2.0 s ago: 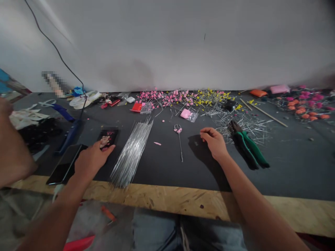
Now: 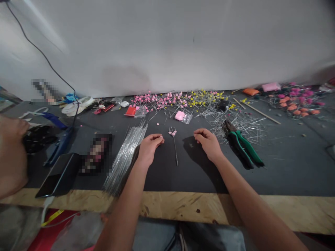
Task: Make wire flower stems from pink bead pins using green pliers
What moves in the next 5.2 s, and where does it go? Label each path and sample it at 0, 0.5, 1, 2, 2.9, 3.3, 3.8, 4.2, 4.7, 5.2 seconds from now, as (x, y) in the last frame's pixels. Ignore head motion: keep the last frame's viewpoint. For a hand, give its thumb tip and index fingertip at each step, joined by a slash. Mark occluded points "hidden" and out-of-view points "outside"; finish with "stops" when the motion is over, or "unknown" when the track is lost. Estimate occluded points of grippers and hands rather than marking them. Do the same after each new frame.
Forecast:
left hand: (163, 137)/(163, 136) (160, 136)/(160, 134) (160, 137)/(160, 133) (162, 138)/(162, 137) (160, 141)/(160, 138) (159, 145)/(161, 141) (162, 156)/(159, 145) (155, 151)/(157, 147) (161, 153)/(157, 144) (165, 149)/(157, 139)

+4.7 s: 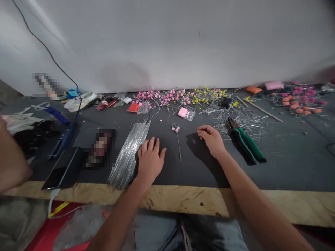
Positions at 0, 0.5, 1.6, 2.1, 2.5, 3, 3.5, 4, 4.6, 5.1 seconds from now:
left hand: (164, 148)/(160, 139) (168, 144)/(160, 134) (157, 145)/(160, 141) (160, 141)/(162, 138) (164, 146)/(161, 139) (168, 150)/(160, 139) (167, 151)/(160, 141) (164, 152)/(158, 141) stops

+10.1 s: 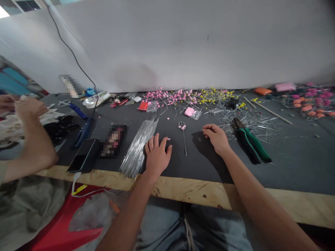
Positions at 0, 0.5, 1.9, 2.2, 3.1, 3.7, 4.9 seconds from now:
elongated piece of pink clay: (169, 139) (169, 139) (165, 137) (164, 138) (181, 136) (189, 141) (179, 124)
left hand: (170, 146)/(167, 139) (170, 147)/(168, 139) (170, 146)/(165, 139) (165, 144)/(162, 139) (179, 139)/(180, 136) (188, 145)/(189, 140) (178, 124)/(178, 124)
right hand: (204, 130)/(203, 128) (204, 130)/(203, 128) (204, 130)/(203, 128) (204, 130)/(203, 128) (195, 136)/(192, 133) (191, 142)/(190, 145) (184, 144)/(183, 134)

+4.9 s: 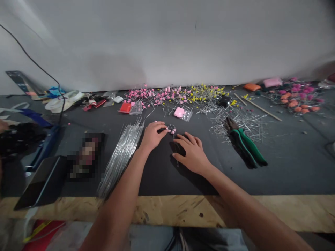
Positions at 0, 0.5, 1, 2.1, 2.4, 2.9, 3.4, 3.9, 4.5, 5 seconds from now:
left hand: (167, 130)/(168, 129) (168, 130)/(169, 129) (169, 130)/(169, 129) (169, 130)/(169, 130) (169, 130)/(170, 129) (169, 130)/(170, 130) (169, 131)/(169, 130) (167, 143)/(170, 141) (161, 146)/(165, 142) (156, 123)/(157, 121)
right hand: (175, 154)/(173, 142) (175, 154)/(173, 144) (175, 153)/(173, 144) (176, 154)/(172, 141) (176, 154)/(173, 141) (176, 153)/(173, 141) (176, 153)/(172, 141) (178, 150)/(175, 140) (185, 146)/(181, 141) (185, 143)/(182, 141)

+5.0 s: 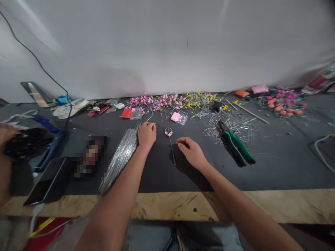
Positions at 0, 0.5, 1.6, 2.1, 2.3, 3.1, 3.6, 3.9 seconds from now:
small pink clay ball: (153, 125) (159, 132) (176, 143) (178, 144) (180, 144) (179, 139) (181, 145) (184, 145)
left hand: (155, 127)/(155, 125) (158, 131)/(158, 132) (177, 145)/(178, 142) (177, 146)/(180, 145) (177, 144)/(178, 145) (171, 140)/(172, 136) (178, 146)/(180, 144) (181, 149)/(185, 145)
right hand: (180, 144)/(177, 142) (180, 143)/(177, 141) (179, 143)/(174, 144) (180, 144)/(178, 148) (181, 144)/(182, 147) (180, 142)/(178, 138) (180, 145)/(177, 144) (181, 147)/(182, 151)

